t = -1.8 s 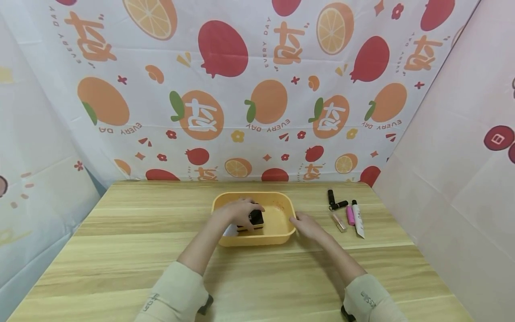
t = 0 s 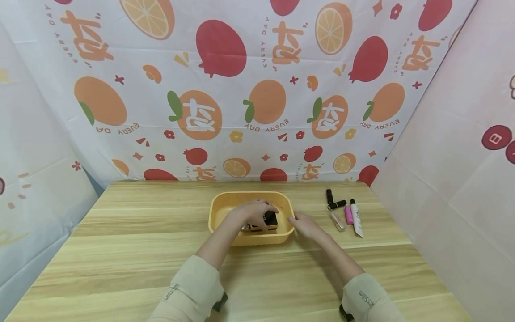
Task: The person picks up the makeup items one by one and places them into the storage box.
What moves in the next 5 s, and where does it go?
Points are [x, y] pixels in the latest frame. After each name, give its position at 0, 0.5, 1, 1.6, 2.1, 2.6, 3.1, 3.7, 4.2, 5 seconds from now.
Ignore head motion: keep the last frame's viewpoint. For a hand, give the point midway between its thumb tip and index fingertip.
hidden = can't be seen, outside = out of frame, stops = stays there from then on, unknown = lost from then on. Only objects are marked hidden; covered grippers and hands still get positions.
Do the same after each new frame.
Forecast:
left hand: [259, 223] [261, 223] [263, 223] [266, 224] [266, 224] [268, 223] [268, 215] [257, 213] [248, 210] [220, 202]

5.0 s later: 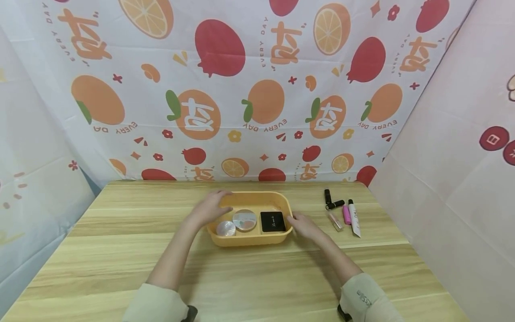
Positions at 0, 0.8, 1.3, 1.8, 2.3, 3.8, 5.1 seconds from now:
left hand: [218, 202] [195, 203] [194, 212] [196, 213] [196, 213] [196, 212] [194, 216]
right hand: [274, 216] [274, 216] [274, 216] [274, 216] [274, 215] [305, 206] [315, 216]

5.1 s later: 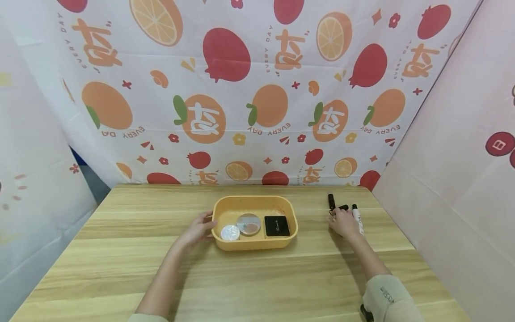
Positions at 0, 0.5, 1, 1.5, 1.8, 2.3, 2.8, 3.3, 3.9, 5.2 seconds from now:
slim rose-gold lip gloss tube: hidden hidden hidden hidden [332, 217] [325, 214] [321, 212] [318, 213] [314, 211] [299, 208]
right hand: [319, 217] [320, 215] [319, 215] [319, 217] [317, 216] [309, 213] [304, 210] [302, 211] [298, 209] [281, 207]

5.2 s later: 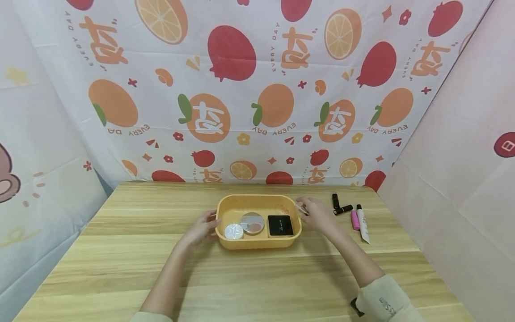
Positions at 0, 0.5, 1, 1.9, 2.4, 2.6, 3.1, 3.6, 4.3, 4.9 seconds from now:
slim rose-gold lip gloss tube: [303, 210] [295, 212] [287, 214] [273, 222] [268, 224] [268, 224] [264, 226] [260, 229] hidden hidden
right hand: [285, 209] [277, 210] [272, 213] [255, 220] [251, 222] [250, 223] [248, 225] [243, 227] [248, 223] [255, 220]

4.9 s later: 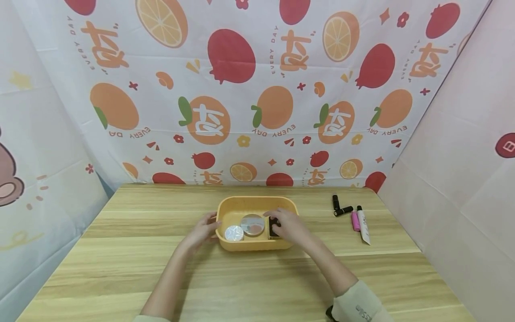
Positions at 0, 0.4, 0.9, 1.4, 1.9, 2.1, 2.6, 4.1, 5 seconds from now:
right hand: [255, 222] [260, 221] [264, 220] [268, 220] [271, 218] [272, 217] [279, 215] [296, 213] [303, 214]

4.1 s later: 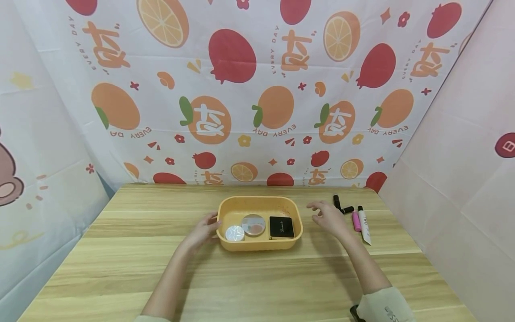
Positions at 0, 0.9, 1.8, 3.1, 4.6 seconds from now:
right hand: [297, 213] [304, 213] [314, 212] [329, 214] [352, 223]

